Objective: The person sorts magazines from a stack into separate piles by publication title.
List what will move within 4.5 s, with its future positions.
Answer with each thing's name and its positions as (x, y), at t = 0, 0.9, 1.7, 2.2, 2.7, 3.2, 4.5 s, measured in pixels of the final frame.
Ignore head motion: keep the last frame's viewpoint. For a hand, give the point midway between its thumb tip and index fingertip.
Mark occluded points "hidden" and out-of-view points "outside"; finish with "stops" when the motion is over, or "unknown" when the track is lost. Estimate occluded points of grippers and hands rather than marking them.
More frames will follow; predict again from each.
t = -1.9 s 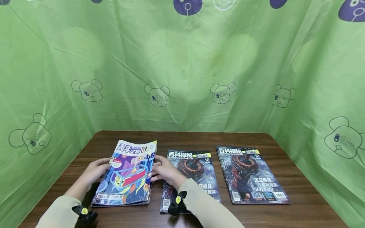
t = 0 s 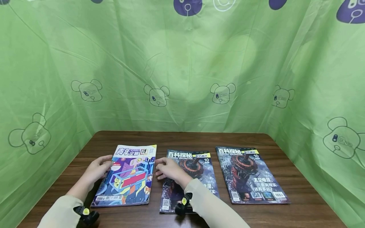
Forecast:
left hand: (108, 161) (126, 159) (143, 160) (153, 163) (158, 166) (161, 168) (165, 172)
right hand: (154, 166) (161, 165) (175, 165) (183, 165) (194, 167) (205, 168) (215, 168)

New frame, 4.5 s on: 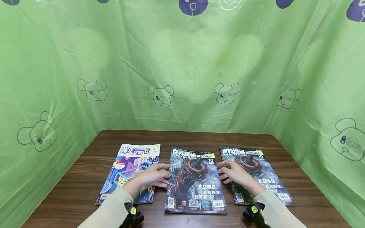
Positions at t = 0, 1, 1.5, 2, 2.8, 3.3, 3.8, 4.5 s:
dark sci-fi cover magazine: (194, 179) (195, 175) (195, 175) (195, 174) (197, 172) (201, 169) (209, 169) (222, 169)
left hand: (169, 172) (170, 169) (170, 169) (169, 169) (171, 167) (175, 164) (182, 163) (195, 165)
right hand: (219, 169) (220, 167) (219, 169) (219, 170) (221, 167) (225, 166) (232, 164) (245, 164)

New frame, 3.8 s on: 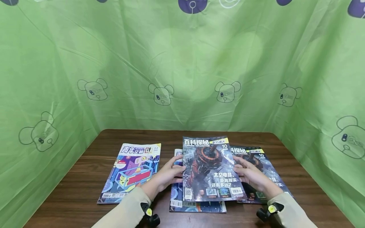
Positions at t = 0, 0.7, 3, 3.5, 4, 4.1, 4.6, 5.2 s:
dark sci-fi cover magazine: (210, 168) (222, 168) (257, 171) (257, 171) stops
left hand: (183, 162) (195, 164) (232, 175) stops
right hand: (233, 163) (246, 162) unknown

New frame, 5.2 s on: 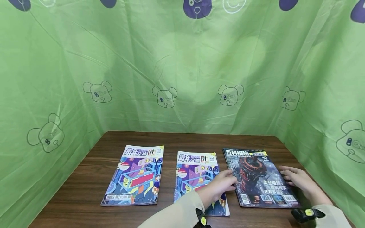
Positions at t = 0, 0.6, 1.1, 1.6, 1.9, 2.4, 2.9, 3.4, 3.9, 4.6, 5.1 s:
left hand: (236, 178) (226, 174) (216, 172) (203, 168) (196, 168) (187, 168) (178, 167) (174, 170) (181, 173) stops
right hand: (283, 170) (274, 167) (260, 165) (245, 166) (237, 167) (227, 167) (224, 169) (223, 170) (223, 170) (224, 169) (225, 166)

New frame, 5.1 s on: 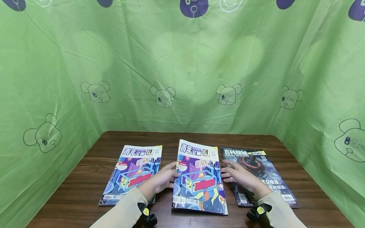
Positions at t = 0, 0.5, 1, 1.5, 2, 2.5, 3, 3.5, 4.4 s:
colorful purple illustrated magazine: (199, 176) (200, 175) (199, 173) (192, 172) (181, 171) (167, 172) (154, 171) (144, 172) hidden
left hand: (180, 170) (179, 170) (179, 169) (173, 166) (158, 163) (146, 164) (133, 161) (123, 162) unknown
right hand: (223, 166) (223, 168) (220, 168) (214, 167) (202, 167) (189, 169) (175, 169) (164, 168) unknown

